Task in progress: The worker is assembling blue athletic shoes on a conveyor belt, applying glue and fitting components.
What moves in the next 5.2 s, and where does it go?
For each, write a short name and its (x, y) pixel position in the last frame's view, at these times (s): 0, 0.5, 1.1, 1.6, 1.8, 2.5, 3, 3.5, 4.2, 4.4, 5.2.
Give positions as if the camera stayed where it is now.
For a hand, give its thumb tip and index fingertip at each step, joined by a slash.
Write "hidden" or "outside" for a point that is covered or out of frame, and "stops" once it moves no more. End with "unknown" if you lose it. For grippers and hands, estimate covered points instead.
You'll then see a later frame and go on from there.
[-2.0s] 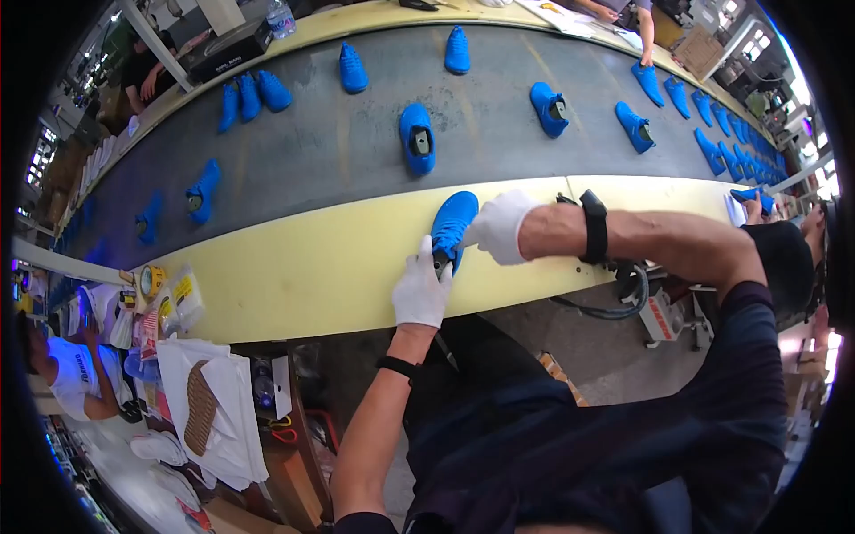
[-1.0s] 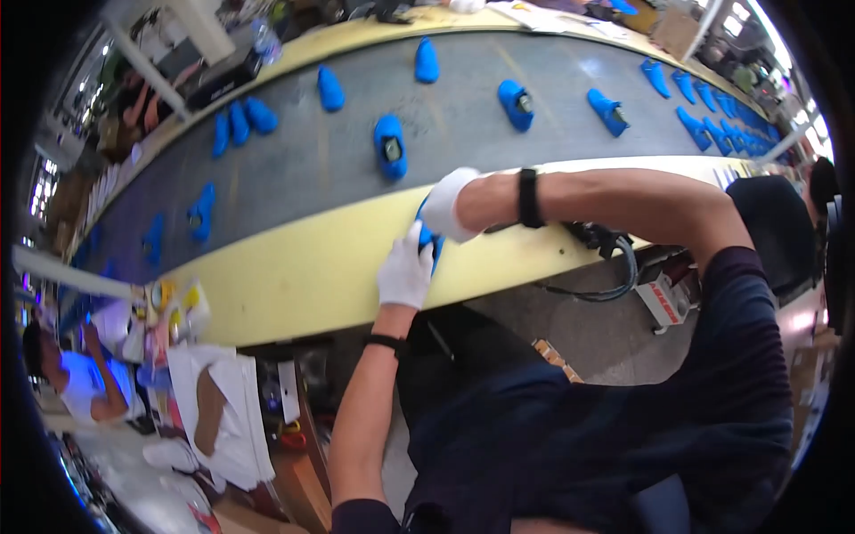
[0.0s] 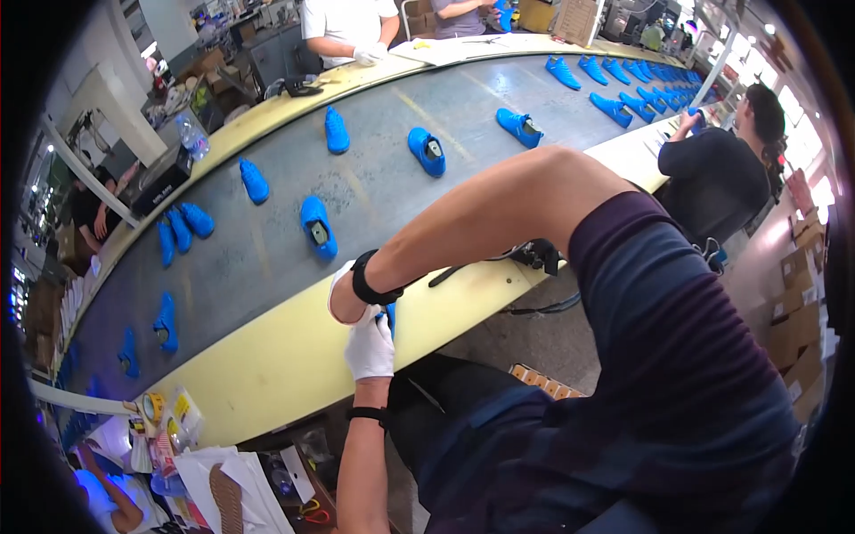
blue athletic shoe: (387, 310) (401, 295) (390, 299) (390, 299) (397, 295) (386, 290) (394, 292) (395, 286) (389, 287) (389, 283) (391, 297)
yellow-handled flat metal tool: hidden hidden hidden hidden hidden (383, 291) (377, 294) (534, 195) (541, 214) stops
left hand: (385, 317)/(377, 314) (395, 297)/(390, 293) (391, 311)/(374, 300) (390, 313)/(379, 312) (395, 317)/(378, 308) (401, 318)/(371, 310) (402, 315)/(372, 306) (398, 323)/(369, 310) (402, 330)/(375, 320) (400, 326)/(379, 320) (392, 351)/(371, 339)
right hand: (368, 296)/(372, 289) (370, 281)/(372, 273) (394, 293)/(394, 285) (392, 300)/(392, 291) (393, 302)/(392, 291) (394, 289)/(393, 284) (385, 284)/(387, 274) (541, 202)/(538, 196) (397, 321)/(396, 314) (395, 318)/(392, 309) (450, 347)/(442, 342)

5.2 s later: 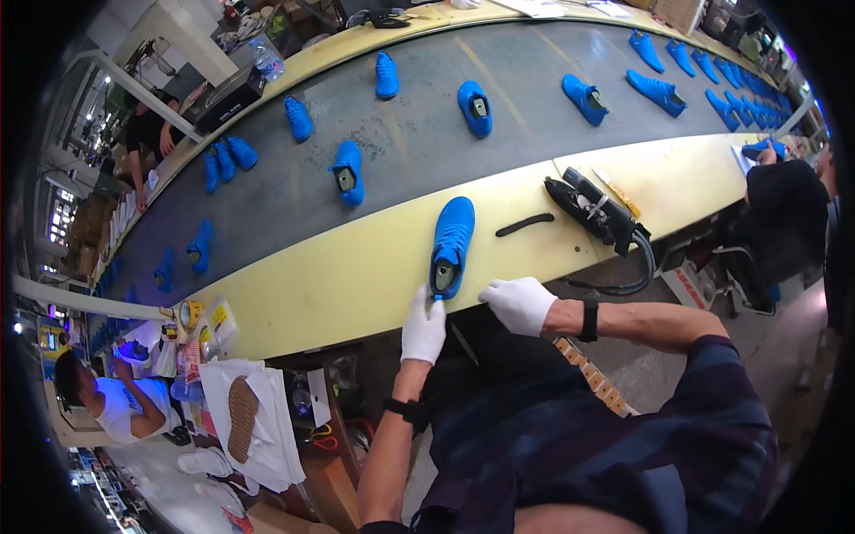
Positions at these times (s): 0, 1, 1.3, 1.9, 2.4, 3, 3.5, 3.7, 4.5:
blue athletic shoe: (452, 246) (428, 282) (431, 282) (434, 287) (439, 290) (432, 294) stops
left hand: (441, 300)/(423, 284) (418, 302)/(447, 293) (418, 304)/(455, 292) (416, 306)/(454, 290) (422, 306)/(459, 310) (418, 311)/(457, 314) stops
right hand: (500, 309)/(493, 302) (437, 319)/(434, 308) (444, 313)/(447, 304) (451, 315)/(459, 312) (598, 97)/(596, 81) (578, 89)/(579, 76) (571, 73)/(578, 53) (559, 86)/(567, 64) (609, 102)/(625, 75)

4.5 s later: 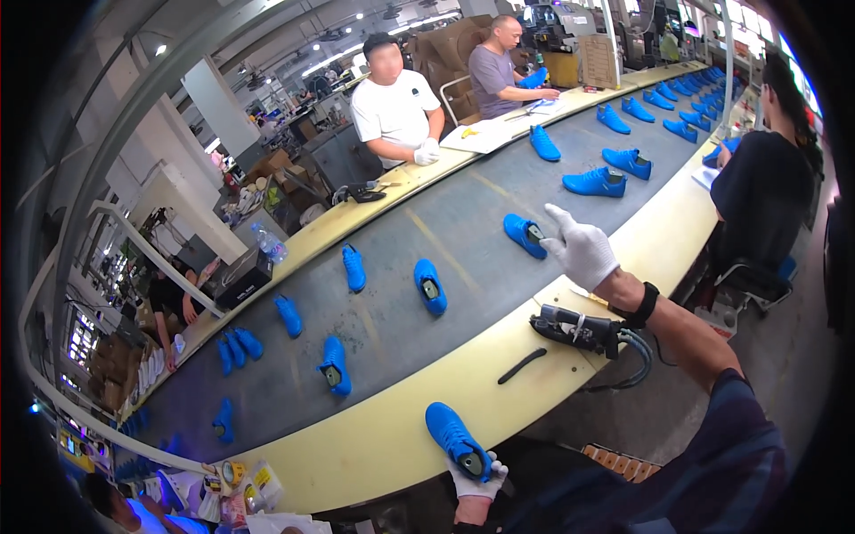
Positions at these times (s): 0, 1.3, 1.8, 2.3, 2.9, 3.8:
blue athletic shoe: (457, 441) (462, 430) (468, 394) (455, 433) (281, 400) (273, 398)
blue athletic shoe: (334, 364) (334, 364) (334, 364) (334, 364) (334, 364) (288, 349)
black handheld iron with hose: (576, 330) (567, 332) (540, 377) (540, 338) (561, 322) (561, 322)
left hand: (441, 455)/(480, 450) (437, 428)/(478, 429) (445, 392)/(482, 394) (439, 440)/(468, 438) (270, 415)/(298, 410) (324, 386)/(311, 387)
right hand: (550, 234)/(555, 201) (547, 325)/(554, 316) (533, 401)/(546, 378) (518, 342)/(533, 327) (525, 262)/(531, 235) (488, 393)/(486, 383)

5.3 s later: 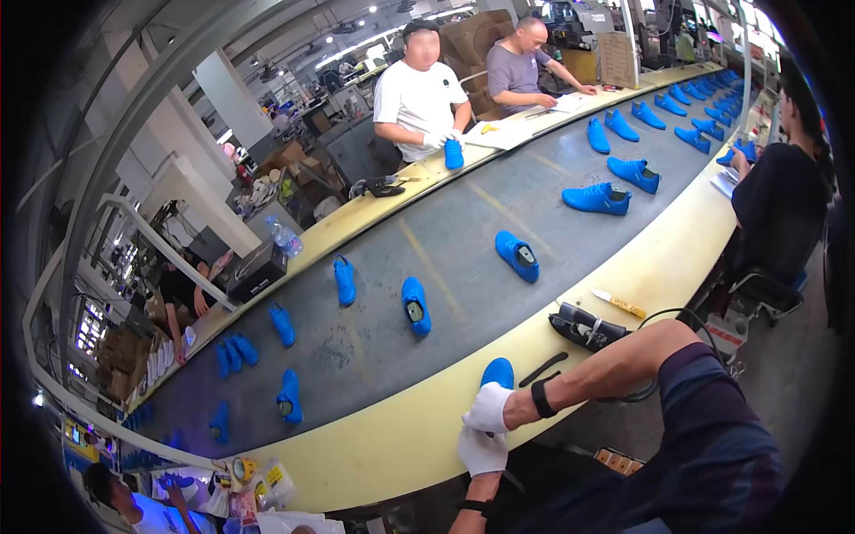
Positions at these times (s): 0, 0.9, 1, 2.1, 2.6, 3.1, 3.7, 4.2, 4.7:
left hand: (495, 427)/(482, 419) (499, 418)/(483, 414) (498, 417)/(481, 414) (507, 416)/(482, 408) (502, 411)/(488, 414) (500, 416)/(488, 410) (506, 416)/(491, 409) (501, 415)/(485, 409) (498, 418)/(483, 412)

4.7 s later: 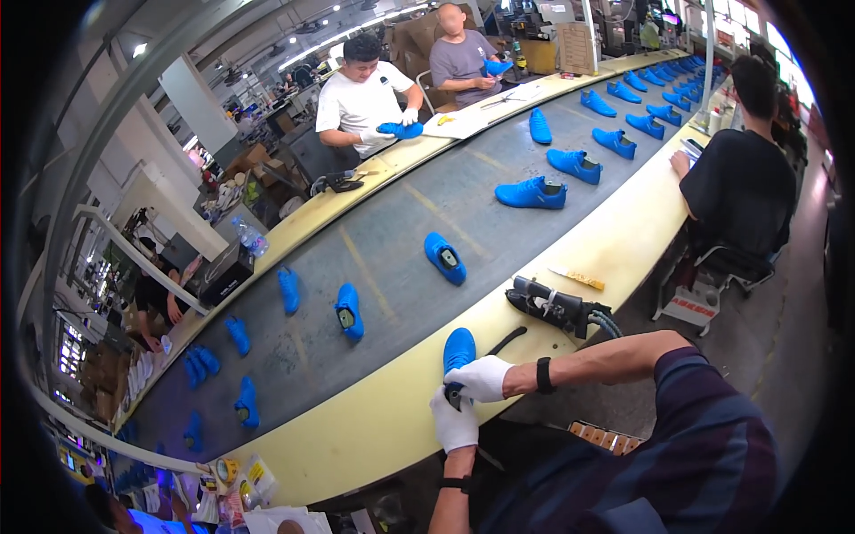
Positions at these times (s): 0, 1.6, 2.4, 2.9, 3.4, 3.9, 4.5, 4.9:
blue athletic shoe: (460, 360) (451, 390) (458, 405) (455, 367) (452, 392) (292, 373) (278, 378) (278, 378)
blue athletic shoe: (349, 311) (349, 311) (349, 311) (349, 311) (349, 311) (349, 311) (349, 311) (296, 256)
black handheld iron with hose: (549, 304) (549, 304) (549, 304) (534, 324) (529, 322) (538, 311) stops
left hand: (462, 395)/(447, 390) (446, 416)/(481, 401) (442, 418)/(477, 415) (436, 372)/(470, 371) (431, 399)/(464, 395) (278, 388)/(299, 375) (291, 375)/(308, 373) (332, 337)/(310, 334)
right hand: (460, 393)/(455, 383) (473, 421)/(454, 399) (515, 287)/(515, 279) (522, 332)/(537, 319) (505, 327)/(518, 316) (496, 312)/(513, 303) stops

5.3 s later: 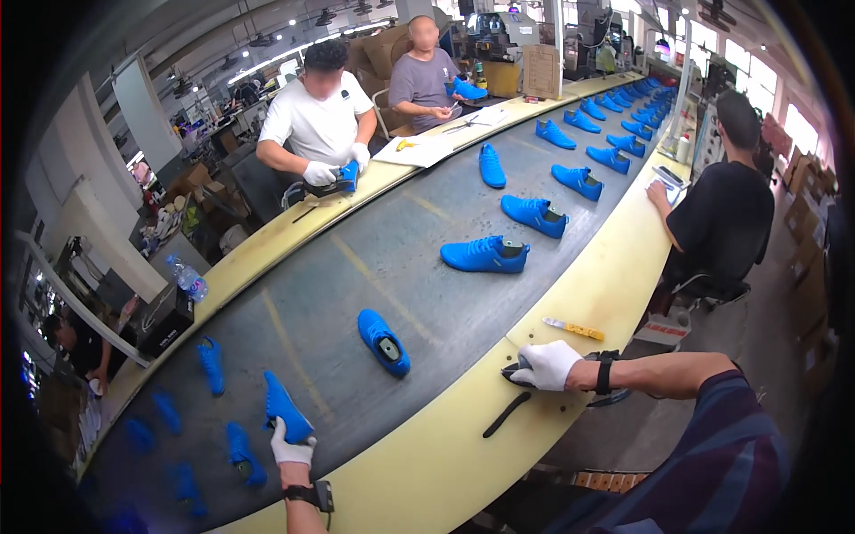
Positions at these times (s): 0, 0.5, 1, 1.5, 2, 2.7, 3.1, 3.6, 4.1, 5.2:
blue athletic shoe: (286, 409) (443, 468) (475, 474) (482, 465) (469, 462) (471, 465) (464, 461) (470, 456) (465, 458) (461, 463)
left hand: (275, 415)/(287, 418) (449, 489)/(411, 479) (476, 490)/(438, 483) (476, 484)/(453, 483) (468, 485)/(449, 490) (476, 482)/(450, 480) (478, 483)/(456, 487) (475, 477)/(458, 476) (479, 491)/(451, 490) (452, 516)/(444, 505)
right hand: (518, 378)/(530, 363) (514, 368)/(521, 355) (518, 358)/(518, 335) (466, 497)/(460, 484) (447, 486)/(446, 481) (476, 488)/(469, 484) (472, 490)/(464, 487) (472, 488)/(463, 488) (470, 504)/(467, 499) (470, 516)/(465, 513)

